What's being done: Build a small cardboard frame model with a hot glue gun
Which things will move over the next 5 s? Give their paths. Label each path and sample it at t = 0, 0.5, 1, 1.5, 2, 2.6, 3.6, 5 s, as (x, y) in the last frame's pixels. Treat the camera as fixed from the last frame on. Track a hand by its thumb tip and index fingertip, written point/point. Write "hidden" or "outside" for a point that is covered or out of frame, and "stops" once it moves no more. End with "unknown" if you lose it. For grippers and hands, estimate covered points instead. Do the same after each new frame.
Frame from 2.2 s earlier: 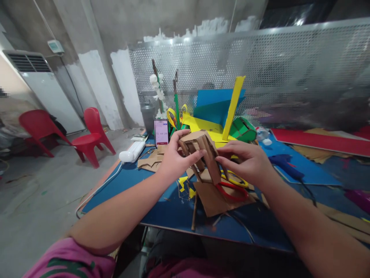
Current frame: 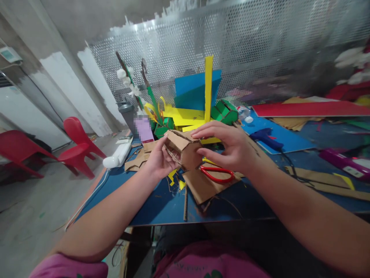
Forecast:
brown cardboard frame model: (183, 150) (185, 152) (182, 150) (179, 147) (181, 150) (185, 154) (176, 136) (180, 135)
left hand: (170, 135)/(182, 138) (171, 135)/(181, 140) (167, 133)/(177, 137) (165, 131)/(166, 125) (185, 181)/(174, 123) (193, 179)/(181, 127) (150, 124)/(154, 122) (156, 126)/(160, 128)
right hand: (197, 151)/(191, 141) (199, 155)/(191, 144) (197, 158)/(189, 148) (202, 153)/(191, 128) (186, 178)/(177, 144) (186, 170)/(179, 139) (193, 151)/(195, 121) (199, 141)/(198, 121)

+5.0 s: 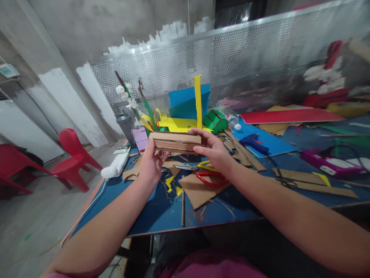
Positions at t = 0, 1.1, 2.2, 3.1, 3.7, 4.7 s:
brown cardboard frame model: (175, 144) (178, 142) (176, 139) (174, 144) (171, 142) (184, 147)
left hand: (153, 137)/(157, 138) (154, 138)/(160, 137) (153, 141)/(155, 130) (152, 137)/(157, 137) (180, 153)/(170, 138) (188, 167)/(180, 142)
right hand: (192, 148)/(191, 130) (197, 144)/(197, 126) (195, 148)/(199, 121) (185, 156)/(187, 138) (181, 162)/(181, 146) (186, 154)/(184, 139)

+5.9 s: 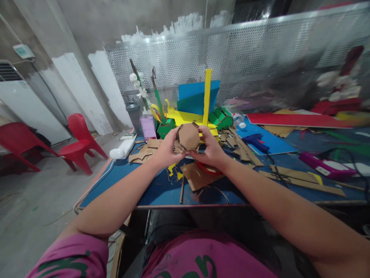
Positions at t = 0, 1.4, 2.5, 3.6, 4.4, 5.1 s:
brown cardboard frame model: (187, 139) (193, 140) (184, 129) (183, 129) (193, 132) (193, 132)
left hand: (187, 153)/(184, 126) (191, 143)/(194, 148) (187, 136)/(187, 136) (187, 135)/(187, 137) (190, 155)/(185, 129) (191, 154)/(186, 129)
right hand: (185, 155)/(191, 131) (197, 129)/(189, 138) (189, 152)/(185, 133) (189, 149)/(186, 136) (210, 133)/(211, 123) (208, 134)/(211, 129)

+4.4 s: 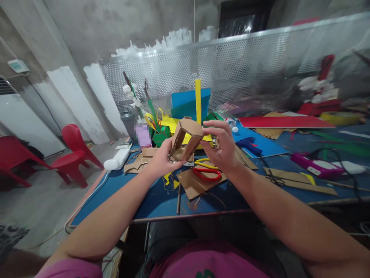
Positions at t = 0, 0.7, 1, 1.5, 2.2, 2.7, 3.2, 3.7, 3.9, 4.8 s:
brown cardboard frame model: (186, 140) (186, 140) (187, 140) (187, 140) (187, 140) (177, 145) (182, 150) (179, 145) (182, 152) (193, 155)
left hand: (185, 162)/(179, 137) (186, 162)/(180, 137) (186, 163)/(180, 137) (186, 162)/(179, 137) (188, 164)/(182, 138) (174, 141)/(186, 148) (179, 143)/(191, 154) (175, 138)/(189, 149) (173, 138)/(190, 155) (191, 174)/(187, 140)
right hand: (201, 141)/(202, 132) (200, 141)/(202, 137) (200, 141)/(203, 137) (200, 141)/(204, 137) (200, 142)/(204, 135) (184, 161)/(182, 143) (184, 157)/(179, 147) (181, 172)/(180, 136) (181, 169)/(179, 140) (203, 172)/(196, 135)

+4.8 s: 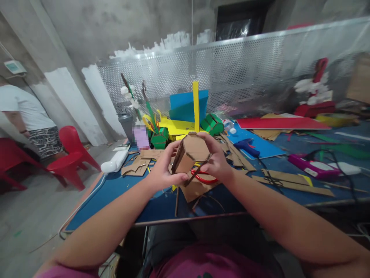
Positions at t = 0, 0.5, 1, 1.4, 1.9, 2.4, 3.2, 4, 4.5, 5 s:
brown cardboard frame model: (190, 157) (188, 162) (189, 162) (187, 161) (183, 166) (180, 165) (182, 166) (181, 162) (187, 166) (188, 167)
blue hot glue gun: (246, 148) (246, 148) (246, 148) (246, 148) (246, 148) (246, 148) (246, 148) (245, 146) (251, 130) hidden
left hand: (189, 176)/(184, 142) (189, 174)/(186, 145) (190, 174)/(187, 148) (187, 168)/(186, 146) (177, 154)/(185, 146) (174, 151)/(181, 150) (175, 152)/(183, 147) (169, 146)/(184, 152) (179, 152)/(188, 154) (181, 154)/(189, 156)
right hand: (201, 174)/(193, 137) (199, 167)/(192, 136) (200, 167)/(192, 136) (208, 161)/(188, 132) (196, 151)/(181, 141) (189, 151)/(180, 146) (187, 147)/(183, 154) (241, 150)/(245, 146) (249, 134)/(250, 144) unknown

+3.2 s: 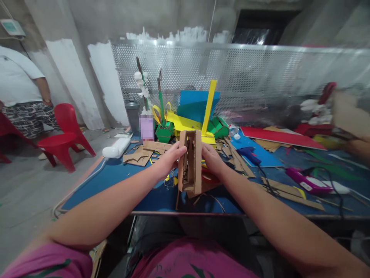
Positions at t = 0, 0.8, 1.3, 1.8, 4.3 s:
brown cardboard frame model: (190, 161) (191, 157) (196, 162) (197, 163) (201, 166)
blue hot glue gun: (249, 154) (248, 153) (264, 137) hidden (231, 154)
left hand: (188, 147)/(193, 143) (183, 139)/(194, 148) (192, 147)/(197, 150) (195, 148)/(199, 153) (198, 149)/(200, 155)
right hand: (199, 144)/(191, 150) (243, 156)/(248, 153) (261, 141)/(259, 151) unknown

